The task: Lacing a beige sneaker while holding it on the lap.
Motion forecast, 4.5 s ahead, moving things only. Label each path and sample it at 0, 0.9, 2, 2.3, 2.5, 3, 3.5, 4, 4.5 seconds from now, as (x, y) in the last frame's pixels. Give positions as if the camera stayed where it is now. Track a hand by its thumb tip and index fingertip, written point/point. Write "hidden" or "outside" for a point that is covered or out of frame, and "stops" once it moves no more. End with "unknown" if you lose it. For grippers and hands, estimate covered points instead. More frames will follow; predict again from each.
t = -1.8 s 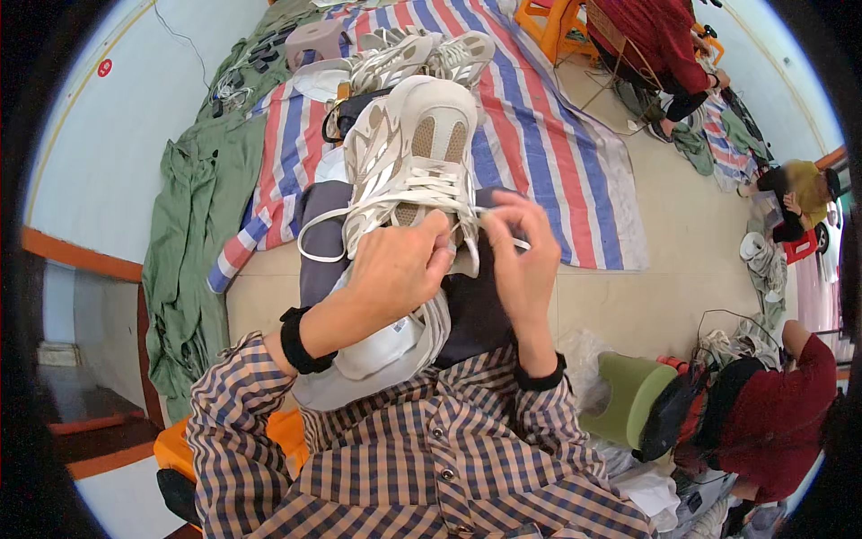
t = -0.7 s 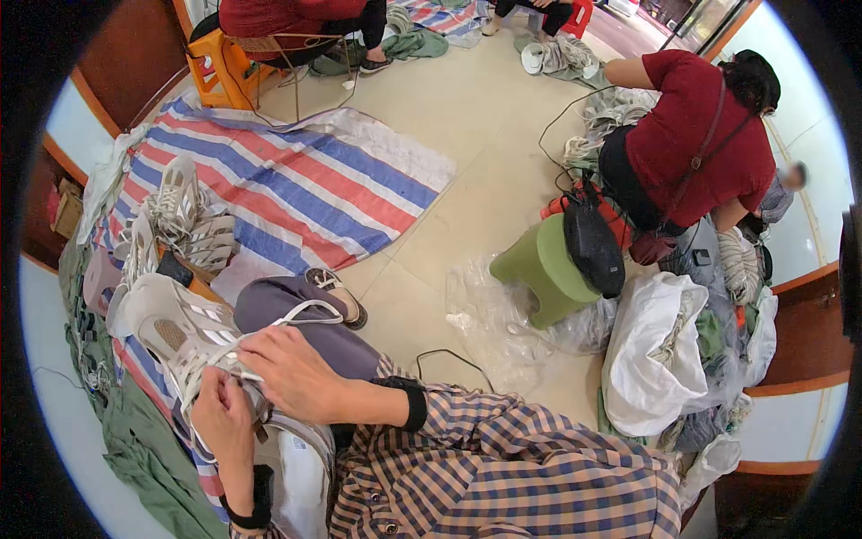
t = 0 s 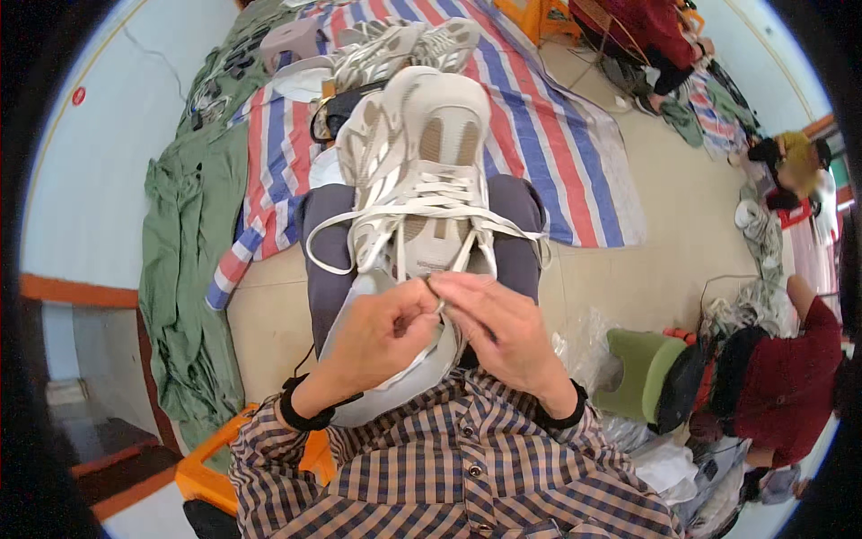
beige sneaker upper: (442, 175) (445, 181) (425, 173) (425, 168) (427, 162) (440, 166) (425, 169) (432, 172) (440, 172)
white shoelace: (438, 208) (439, 201) (413, 197) (413, 191) (402, 189) (425, 195) (409, 196) (432, 195) (436, 203)
left hand: (424, 318)/(418, 316) (410, 298)/(409, 302) (393, 304)/(390, 282) (393, 297)/(391, 279) (398, 290)/(396, 278) (411, 295)/(410, 285) (395, 301)/(395, 292) (337, 318)/(329, 267) (359, 335)/(351, 329)
right hand: (457, 310)/(445, 280) (478, 236)/(479, 226) (447, 248)/(442, 229) (437, 237)/(435, 217) (432, 230)/(431, 211) (438, 244)/(447, 231) (429, 250)/(426, 223) (375, 251)/(386, 239) (383, 381)/(383, 369)

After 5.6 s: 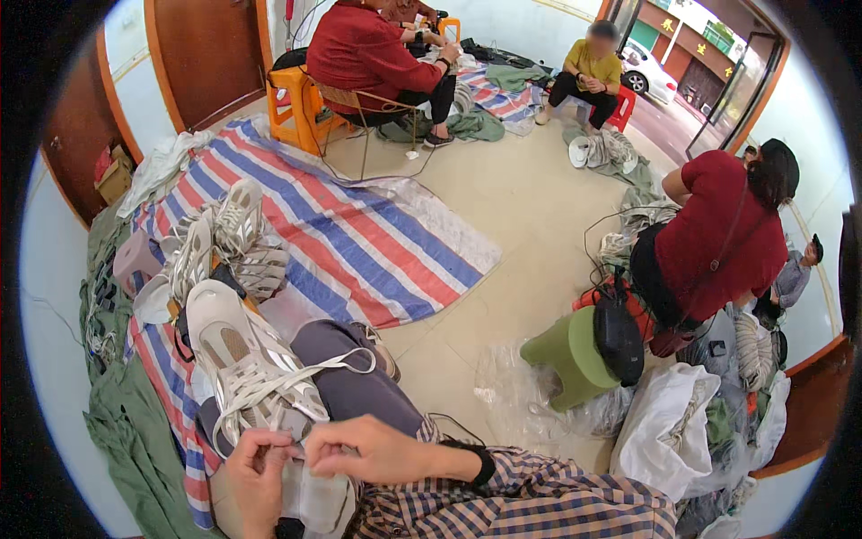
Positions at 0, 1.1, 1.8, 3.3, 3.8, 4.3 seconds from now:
beige sneaker upper: (242, 367) (246, 358) (253, 351) (244, 353) (244, 362) (249, 355)
white shoelace: (256, 387) (256, 382) (266, 371) (259, 372) (255, 378) (259, 371)
left hand: (277, 446)/(277, 443) (266, 412)/(259, 410) (269, 399)/(263, 397) (254, 401)/(251, 398) (275, 425)/(262, 398) (275, 426)/(254, 392)
right hand: (319, 469)/(319, 462) (370, 404)/(374, 390) (344, 417)/(340, 409) (305, 418)/(284, 383) (307, 419)/(287, 385) (309, 391)/(289, 378)

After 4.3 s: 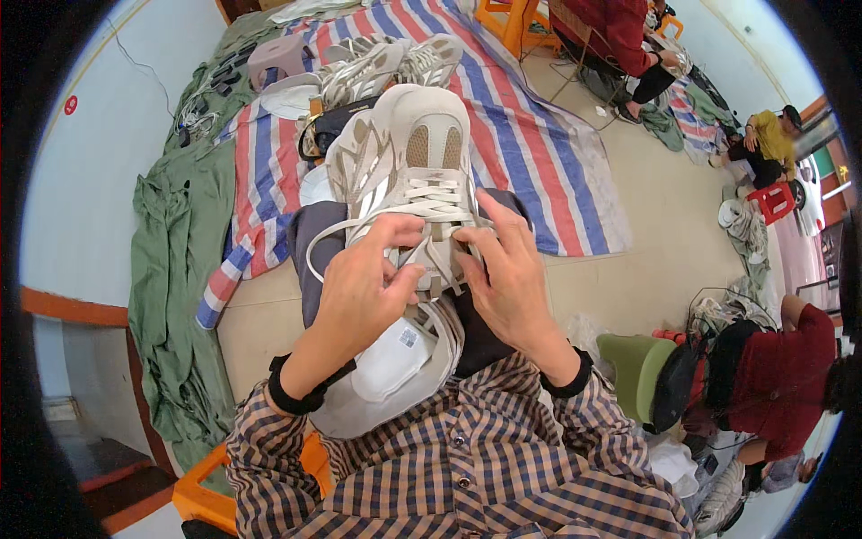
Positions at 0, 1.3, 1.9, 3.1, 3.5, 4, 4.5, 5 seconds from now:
left hand: (411, 271)/(411, 225) (421, 231)/(427, 209) (422, 232)/(429, 206) (421, 265)/(440, 251) (421, 272)/(444, 254) (435, 263)/(438, 258) (363, 313)/(364, 309) (397, 253)/(400, 236)
right hand: (469, 256)/(463, 232) (463, 269)/(461, 227) (467, 251)/(467, 229) (475, 245)/(481, 232) (520, 243)/(527, 248) (464, 245)/(479, 266) (541, 275)/(547, 293) (530, 264)/(526, 298)

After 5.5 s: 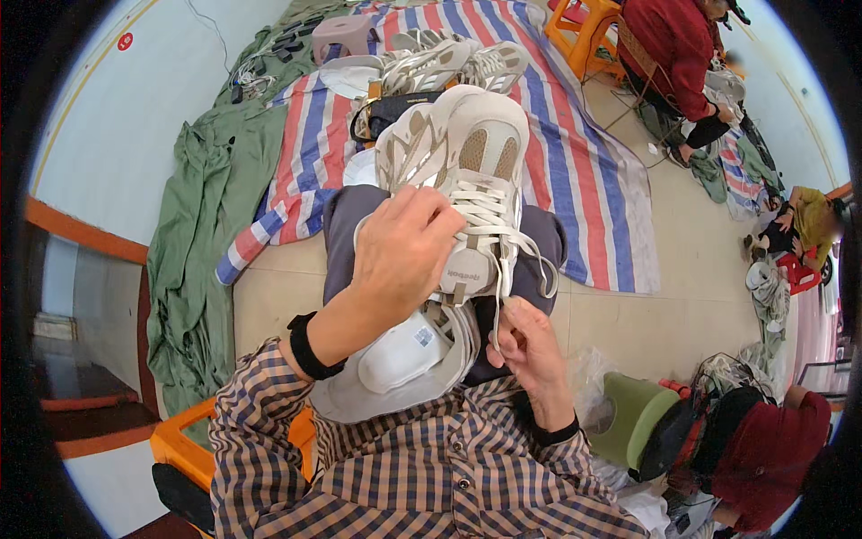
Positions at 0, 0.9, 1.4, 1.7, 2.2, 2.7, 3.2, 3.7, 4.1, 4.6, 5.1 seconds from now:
white shoelace: (482, 218) (490, 216) (484, 221) (484, 215) (489, 219) (483, 228) (469, 222) (473, 225) (472, 216) (470, 226) (460, 222)
left hand: (448, 240)/(454, 229) (453, 234)/(462, 227) (451, 268)/(466, 258) (446, 243)/(450, 230) (458, 219)/(462, 206) (459, 221)/(462, 212) (448, 219)/(446, 207) (433, 279)/(441, 258) (451, 267)/(458, 248) (257, 242)/(262, 236) (223, 267)/(227, 260)
right hand: (513, 302)/(508, 328) (506, 309)/(499, 338) (641, 308)/(633, 336) (559, 353)/(557, 375) (555, 342)/(555, 367) (691, 359)/(686, 372) (699, 393)/(693, 404) (591, 305)/(587, 295) (499, 243)/(507, 231) (533, 283)/(539, 275) (493, 258)/(506, 242)

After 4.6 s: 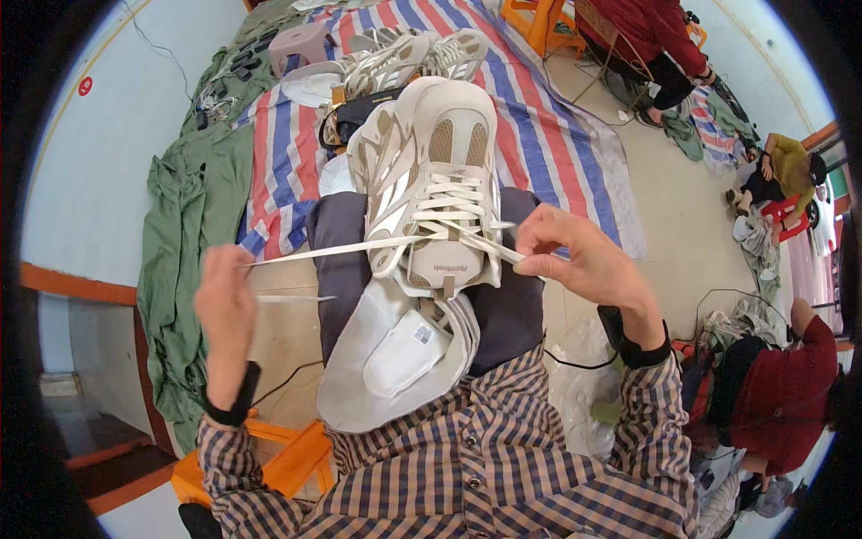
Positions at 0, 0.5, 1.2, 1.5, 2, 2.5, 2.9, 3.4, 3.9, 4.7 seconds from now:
white shoelace: (450, 220) (439, 216) (448, 214) (445, 207) (446, 207) (441, 201) (445, 210) (446, 214) stops
left hand: (239, 268)/(244, 261) (211, 298)/(213, 290) (335, 268)/(339, 251) (416, 259)/(427, 240) (424, 257)/(432, 236) (412, 217)/(410, 206) (377, 206)/(378, 199) (365, 259)/(364, 250) (404, 268)/(395, 236) (418, 270)/(412, 234)
right hand: (522, 267)/(527, 258) (478, 248)/(489, 230) (484, 244)/(482, 229) (483, 242)/(481, 229) (480, 253)/(487, 242) (453, 229)/(469, 230) (500, 250)/(510, 250) (537, 285)/(530, 298) (485, 238)/(485, 216) (488, 225)/(507, 225)

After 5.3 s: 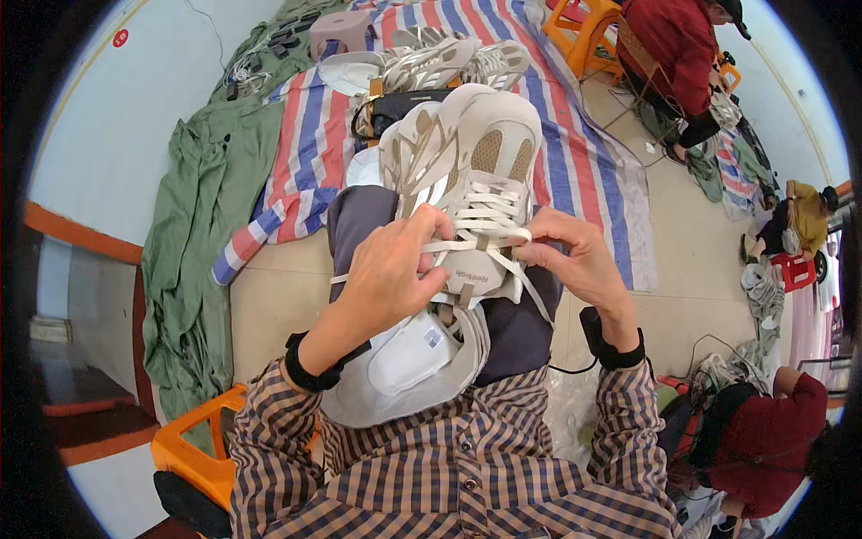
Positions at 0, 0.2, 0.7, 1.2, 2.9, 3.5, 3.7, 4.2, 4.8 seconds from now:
beige sneaker upper: (490, 195) (491, 193) (492, 194) (494, 194) (492, 195) (488, 193) (492, 192) (471, 198) (430, 196)
white shoelace: (486, 222) (486, 219) (488, 221) (489, 221) (489, 218) (482, 222) (486, 220) (468, 224) (426, 222)
left hand: (442, 273)/(442, 235) (441, 272)/(440, 235) (442, 271)/(441, 237) (442, 266)/(439, 235) (456, 249)/(459, 237) (428, 243)/(430, 226) (416, 254)/(419, 224) (349, 229)/(366, 222) (293, 306)/(299, 308)
right hand: (521, 253)/(512, 239) (517, 243)/(515, 236) (552, 215)/(550, 199) (531, 293)/(532, 286) (513, 263)/(525, 257) (522, 261)/(532, 257) (534, 264)/(538, 251) (575, 278)/(574, 261) (542, 374)/(537, 371)

